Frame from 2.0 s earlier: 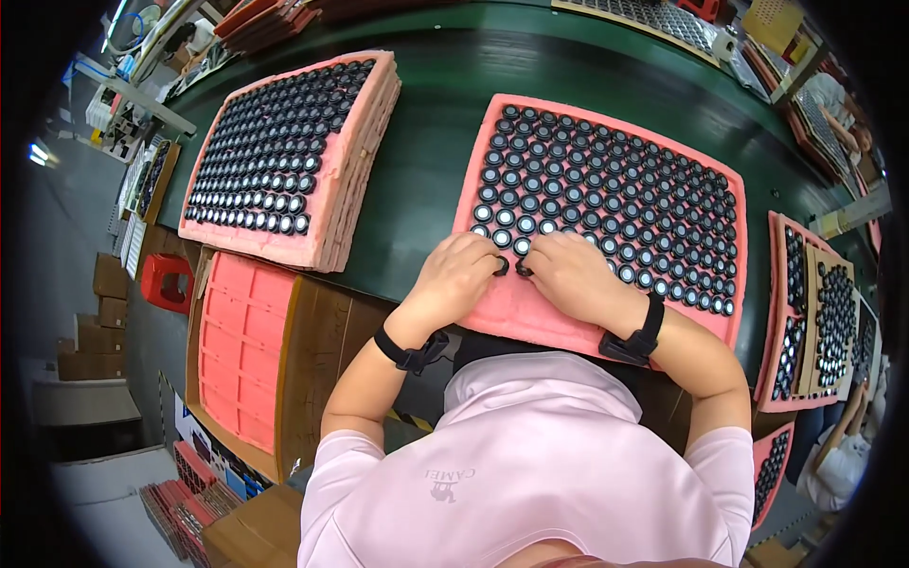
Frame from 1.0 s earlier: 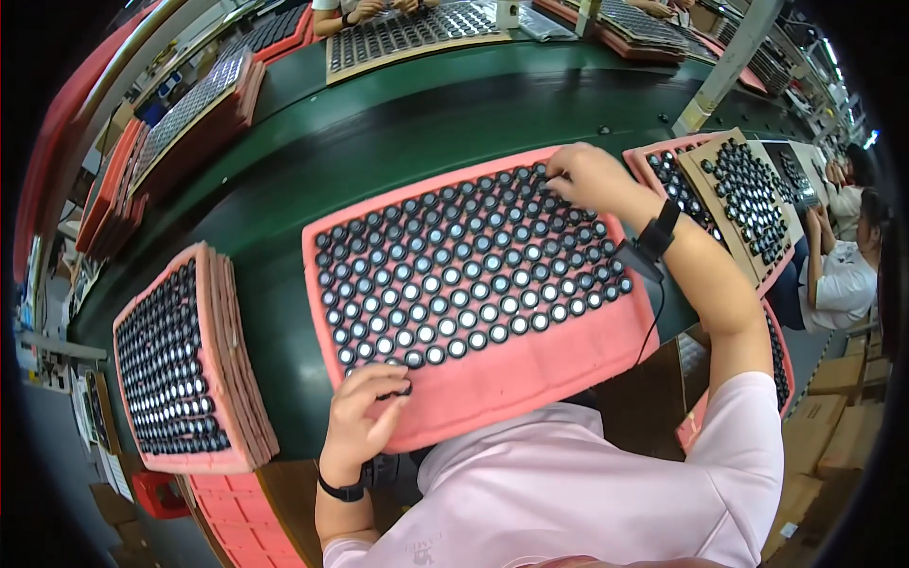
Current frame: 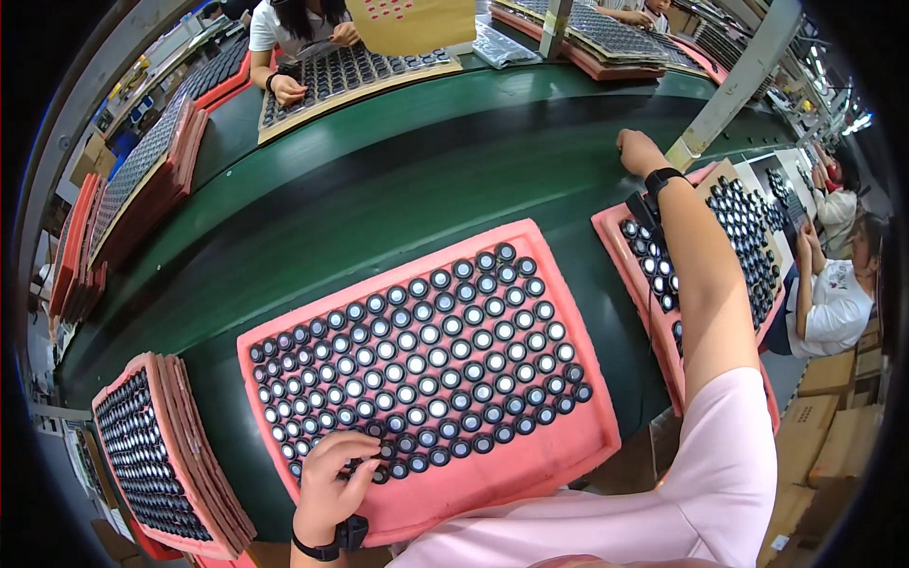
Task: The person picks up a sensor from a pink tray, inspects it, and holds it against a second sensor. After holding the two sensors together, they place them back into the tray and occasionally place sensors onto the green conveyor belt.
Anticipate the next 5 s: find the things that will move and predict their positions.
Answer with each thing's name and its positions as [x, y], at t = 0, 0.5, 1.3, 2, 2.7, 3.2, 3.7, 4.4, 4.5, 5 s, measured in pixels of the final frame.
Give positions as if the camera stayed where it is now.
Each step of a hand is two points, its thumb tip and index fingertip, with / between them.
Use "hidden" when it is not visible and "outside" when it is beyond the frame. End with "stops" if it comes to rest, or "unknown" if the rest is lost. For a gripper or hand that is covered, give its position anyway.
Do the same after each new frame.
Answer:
round black sensor: hidden hidden [372, 472] [362, 466] [346, 474] [346, 473] [353, 469] [364, 471] [361, 471] [357, 475]
round black sensor: hidden hidden [388, 456] [416, 443] [410, 454] [410, 451] [410, 449] [415, 452] stops
left hand: [373, 465]/[374, 453] [371, 456]/[369, 444] [388, 451]/[373, 434] [383, 458]/[370, 440] [396, 463]/[388, 442] [401, 470]/[367, 443] [403, 469]/[383, 451] [401, 462]/[396, 442] [405, 465]/[396, 445] [408, 467]/[394, 448]
right hand: [625, 145]/[620, 142] [619, 156]/[617, 154] [394, 453]/[377, 428] [423, 451]/[409, 429] [433, 460]/[417, 440] [434, 459]/[423, 434] [433, 463]/[424, 440] [429, 455]/[425, 441] [431, 449]/[425, 440] [429, 459]/[422, 443]

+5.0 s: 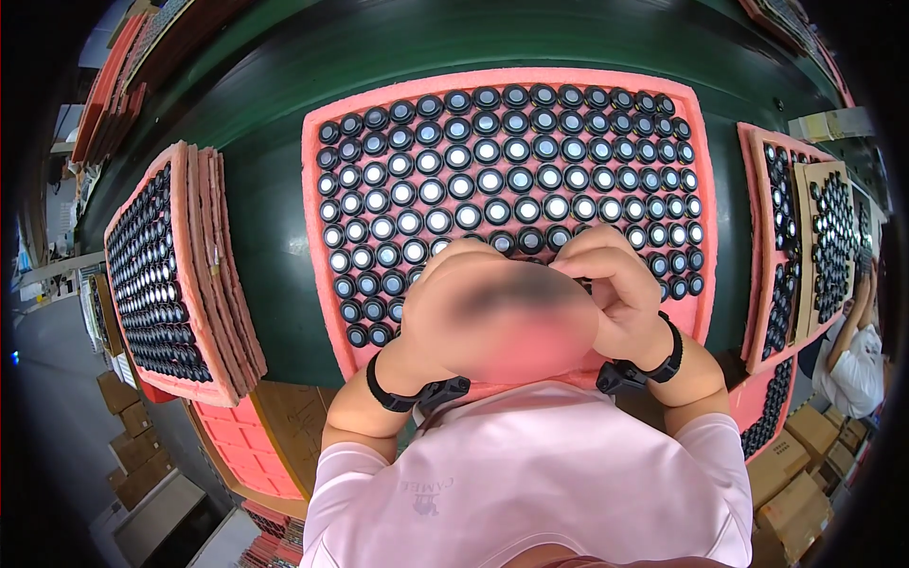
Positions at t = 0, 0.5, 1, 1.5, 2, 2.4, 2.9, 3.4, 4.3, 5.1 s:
round black sensor: [509, 290] [506, 295] [479, 286] [437, 340] [436, 333] [435, 327] hidden hidden [446, 363] hidden
round black sensor: [563, 280] [562, 280] [562, 280] [473, 339] [466, 333] [460, 332] [458, 336] [458, 336] [458, 336] hidden
round black sensor: hidden hidden hidden [747, 89] [747, 89] [747, 89] [747, 89] [718, 119] [538, 277] [545, 298]
left hand: [519, 303]/[512, 272] [522, 303]/[520, 281] [491, 293]/[479, 262] [427, 352]/[431, 340] [428, 353]/[430, 343] [433, 358]/[432, 347] [453, 356]/[458, 344] [449, 345]/[455, 331] [452, 284]/[457, 285] [536, 320]/[528, 266]

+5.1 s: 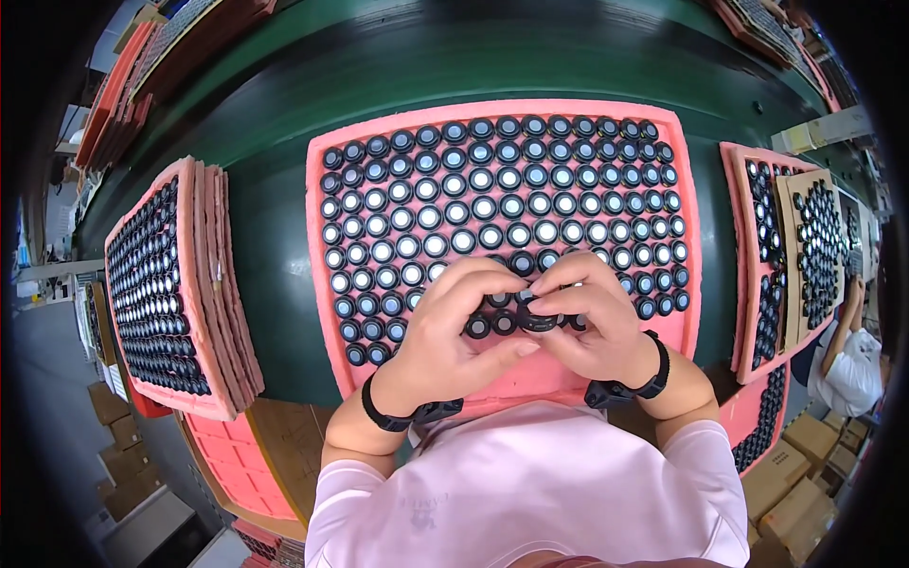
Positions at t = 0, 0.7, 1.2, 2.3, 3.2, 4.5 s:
round black sensor: [535, 314] [525, 314] [532, 314] [526, 307] [519, 324] [480, 351]
left hand: [527, 335]/[519, 285] [521, 331]/[527, 283] [524, 337]/[518, 292] [519, 321]/[516, 288] [495, 314]/[488, 269] [426, 325]/[428, 310]
right hand: [536, 321]/[534, 306] [549, 308]/[547, 280] [536, 328]/[535, 300] [536, 313]/[535, 293] [520, 328]/[517, 306] [652, 150]/[655, 138]

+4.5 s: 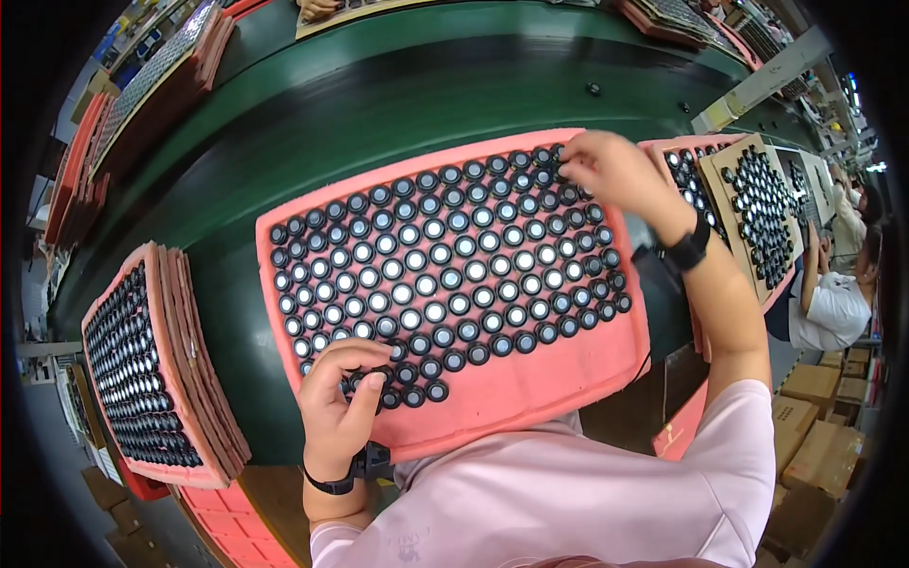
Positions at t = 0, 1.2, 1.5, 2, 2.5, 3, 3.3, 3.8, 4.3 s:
round black sensor: [594, 89] [477, 354] [456, 362] [457, 360] [463, 358] [468, 356] [461, 361] [454, 388] [457, 384]
left hand: [379, 374]/[377, 361] [429, 360]/[426, 345] [450, 361]/[434, 335] [475, 377]/[458, 331] [470, 373]/[455, 333] [460, 365]/[457, 341] [469, 368]/[459, 348] [423, 357]/[428, 329] [405, 363]/[420, 333]
right hand: [568, 171]/[570, 158] [485, 361]/[482, 334] [472, 361]/[467, 343] [483, 343]/[471, 328] [483, 369]/[468, 343] [486, 363]/[479, 341] [477, 367]/[469, 353] [486, 387]/[467, 380] [489, 394]/[473, 385]

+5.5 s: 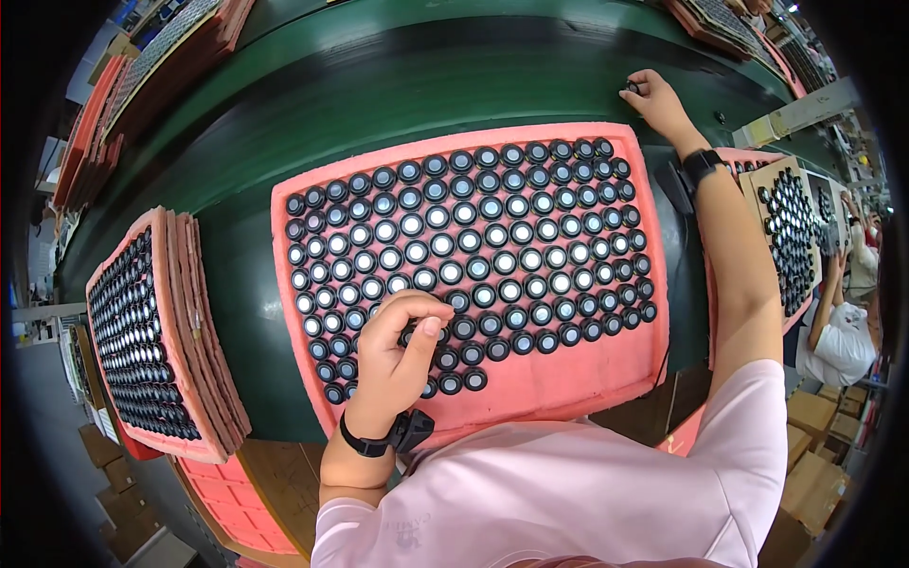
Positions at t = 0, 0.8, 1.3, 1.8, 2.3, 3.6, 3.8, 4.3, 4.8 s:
round black sensor: [632, 88] [473, 383] [478, 372] [478, 369] [485, 366] [501, 379] stops
round black sensor: [719, 116] [719, 116] [719, 116] [719, 116] [719, 116] [719, 116] [719, 116] [719, 116] [632, 95]
left hand: [437, 318]/[445, 310] [454, 357]/[448, 338] [496, 375]/[481, 329] [489, 370]/[479, 329] [477, 366]/[476, 338] [470, 355]/[472, 331] [467, 353]/[473, 332] [461, 342]/[465, 327] [457, 326]/[462, 314]
right hand: [624, 96]/[632, 84] [486, 363]/[480, 340] [499, 352]/[490, 341] [511, 354]/[508, 325] [506, 361]/[500, 340] [528, 384]/[514, 377] [525, 385]/[509, 376] [606, 221]/[609, 204] [627, 96]/[639, 90]

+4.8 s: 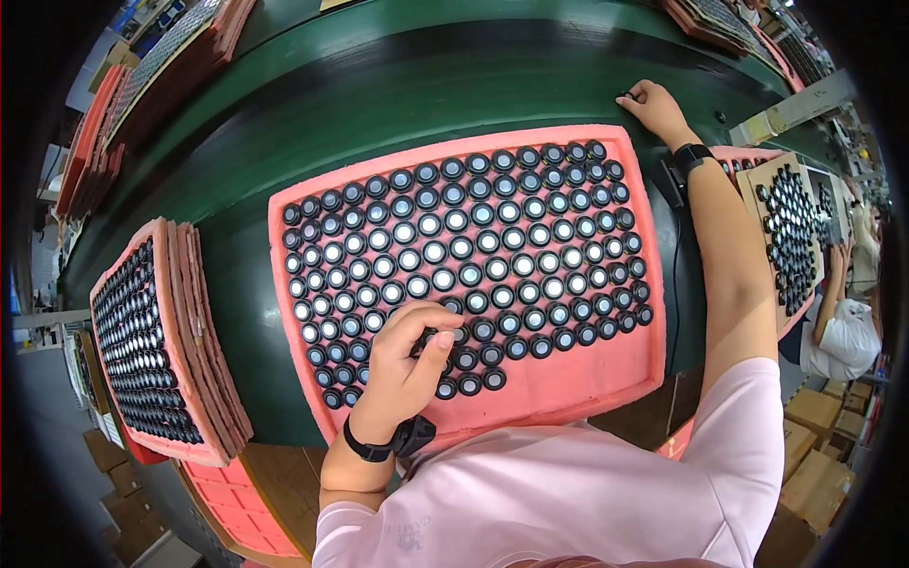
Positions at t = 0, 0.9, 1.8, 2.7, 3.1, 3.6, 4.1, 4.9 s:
round black sensor: [628, 97] [465, 380] [464, 368] [466, 374] [464, 370] [485, 376] [513, 382] [513, 373]
left hand: [450, 332]/[455, 320] [435, 353]/[440, 344] [479, 371]/[470, 331] [471, 376]/[466, 356] [479, 374]/[470, 348] [478, 372]/[477, 338] [464, 367]/[468, 335] [465, 356]/[468, 331]
right hand: [624, 97]/[635, 90] [479, 372]/[472, 349] [503, 351]/[494, 323] [495, 367]/[486, 348] [491, 364]/[482, 353] [516, 371]/[497, 361] [545, 392]/[532, 381] [643, 160]/[644, 150]

